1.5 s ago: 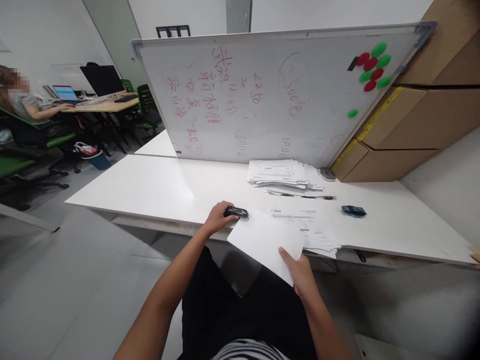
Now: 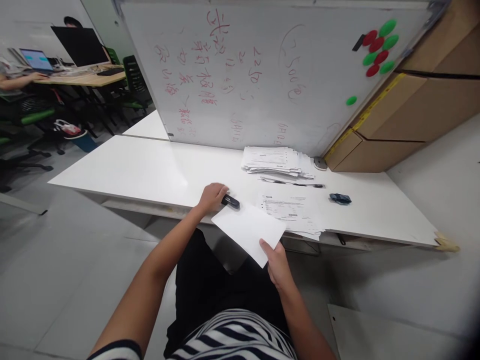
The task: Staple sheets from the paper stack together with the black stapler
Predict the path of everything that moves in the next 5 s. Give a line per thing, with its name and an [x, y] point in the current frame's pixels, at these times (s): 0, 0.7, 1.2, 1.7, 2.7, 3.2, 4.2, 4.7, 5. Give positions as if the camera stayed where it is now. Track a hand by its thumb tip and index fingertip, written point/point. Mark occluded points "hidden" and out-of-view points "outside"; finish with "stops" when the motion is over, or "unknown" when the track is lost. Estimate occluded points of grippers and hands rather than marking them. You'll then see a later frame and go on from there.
set of white paper sheets: [250, 229] [266, 229] [280, 208] [286, 210] [283, 213] stops
left hand: [227, 185]/[230, 188] [222, 185]/[220, 194] stops
right hand: [261, 238]/[261, 229] [283, 235]/[282, 232] [309, 214]/[308, 213] [303, 205]/[313, 194] [274, 197]/[279, 191] [275, 169]/[271, 165] [278, 171]/[274, 171] [276, 170]/[274, 171] [275, 167]/[274, 170]

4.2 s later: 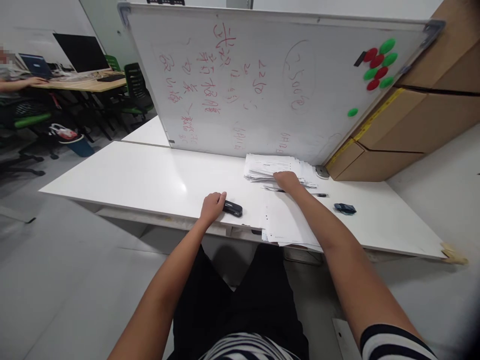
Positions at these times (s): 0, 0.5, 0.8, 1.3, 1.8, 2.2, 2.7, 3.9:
set of printed paper sheets: hidden hidden hidden hidden [262, 168] [259, 167] [255, 169] [287, 198]
left hand: [225, 193]/[221, 204] [225, 193]/[222, 204] [225, 193]/[221, 204] [225, 193]/[221, 204] [225, 192]/[220, 204] [225, 192]/[220, 204] [225, 192]/[221, 205] [264, 198]/[260, 194]
right hand: [281, 180]/[277, 180] [280, 179]/[277, 180] [278, 176]/[277, 179] [266, 172]/[263, 174] [251, 174]/[253, 170] [250, 175]/[253, 174] [259, 176]/[257, 175] [322, 211]/[320, 199]

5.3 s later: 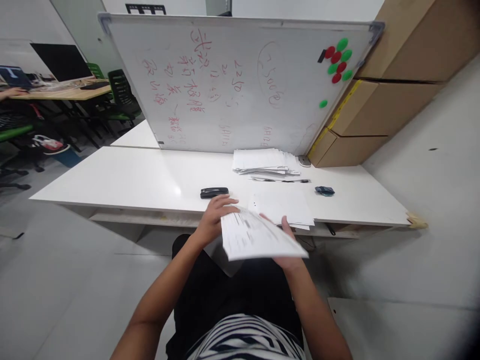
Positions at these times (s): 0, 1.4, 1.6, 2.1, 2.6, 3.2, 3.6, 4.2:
black stapler: [215, 192] [225, 196] [226, 197] [229, 197] [230, 198] [223, 190] [218, 185] [219, 185]
set of printed paper sheets: [257, 236] [260, 211] [256, 213] [250, 214] [248, 216] [254, 213] [280, 204] [279, 206]
left hand: [236, 218]/[239, 212] [225, 201]/[221, 197] [226, 202]/[222, 198] [240, 185]/[235, 185] [243, 190]/[235, 184] [224, 195]/[218, 192] [220, 189]/[215, 188] [220, 190]/[215, 188]
right hand: [282, 215]/[258, 215] [266, 224]/[265, 228] [262, 224]/[262, 229] [268, 225]/[258, 233] [266, 229]/[264, 243] [279, 225]/[273, 234] [303, 211]/[303, 217] [323, 204]/[331, 200]

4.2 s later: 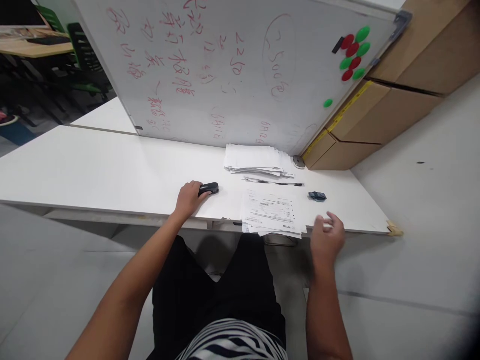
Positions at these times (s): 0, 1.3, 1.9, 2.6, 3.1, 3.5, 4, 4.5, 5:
black stapler: [208, 189] [207, 189] [206, 189] [205, 189] [201, 200] [201, 200] [204, 195] [205, 192] [206, 190]
set of white paper sheets: hidden [252, 156] [252, 158] [253, 160] [234, 231] [242, 241] [224, 194] [216, 208] [270, 233]
left hand: [209, 193]/[203, 190] [209, 192]/[203, 191] [209, 192]/[202, 191] [207, 190]/[201, 182] [225, 220]/[230, 218] [222, 258]/[223, 260] [197, 202]/[197, 197] [198, 211]/[194, 204] [210, 192]/[203, 189]
right hand: [320, 218]/[327, 213] [255, 167]/[256, 167] [255, 166]/[256, 169] [257, 169]/[257, 174] [259, 248]/[251, 249] [267, 257]/[284, 216] [237, 209]/[235, 203] [245, 223]/[241, 215] [284, 249]/[280, 244]

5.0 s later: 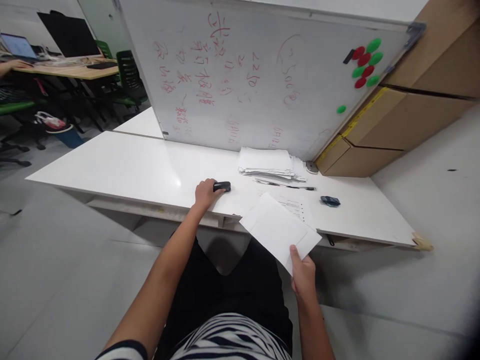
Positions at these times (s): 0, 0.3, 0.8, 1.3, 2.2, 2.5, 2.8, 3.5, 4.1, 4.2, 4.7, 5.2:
black stapler: [221, 186] [223, 194] [222, 196] [223, 198] [222, 198] [223, 198] [219, 191] [222, 195] stops
set of white paper sheets: [279, 230] [261, 221] [246, 220] [240, 227] [238, 227] [237, 227] [252, 227] [258, 230] [282, 211] [282, 210] [275, 212] [275, 212]
left hand: [224, 188]/[217, 185] [225, 199]/[221, 192] [226, 201]/[222, 194] [237, 183]/[232, 184] [238, 183]/[232, 182] [219, 184]/[220, 193] [212, 180]/[212, 192] [216, 182]/[212, 194] stops
right hand: [292, 245]/[290, 242] [278, 231]/[275, 230] [262, 224]/[260, 224] [254, 235]/[249, 234] [244, 241]/[242, 242] [247, 242]/[246, 239] [268, 243]/[264, 239] [274, 243]/[272, 240] [299, 219]/[304, 218] [302, 218]/[310, 209] [279, 217]/[282, 208] [279, 220]/[282, 211]

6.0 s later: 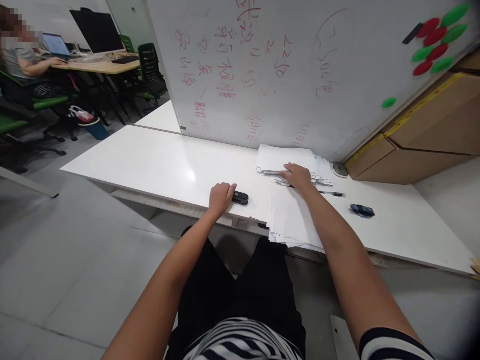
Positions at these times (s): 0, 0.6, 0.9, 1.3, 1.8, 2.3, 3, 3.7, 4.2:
right hand: [282, 172]/[284, 167] [287, 168]/[291, 170] [285, 169]/[287, 171] [287, 169]/[289, 170] [286, 171]/[289, 175] [289, 166]/[293, 166] [284, 168]/[288, 175] [296, 163]/[298, 164] [307, 181]/[301, 179]

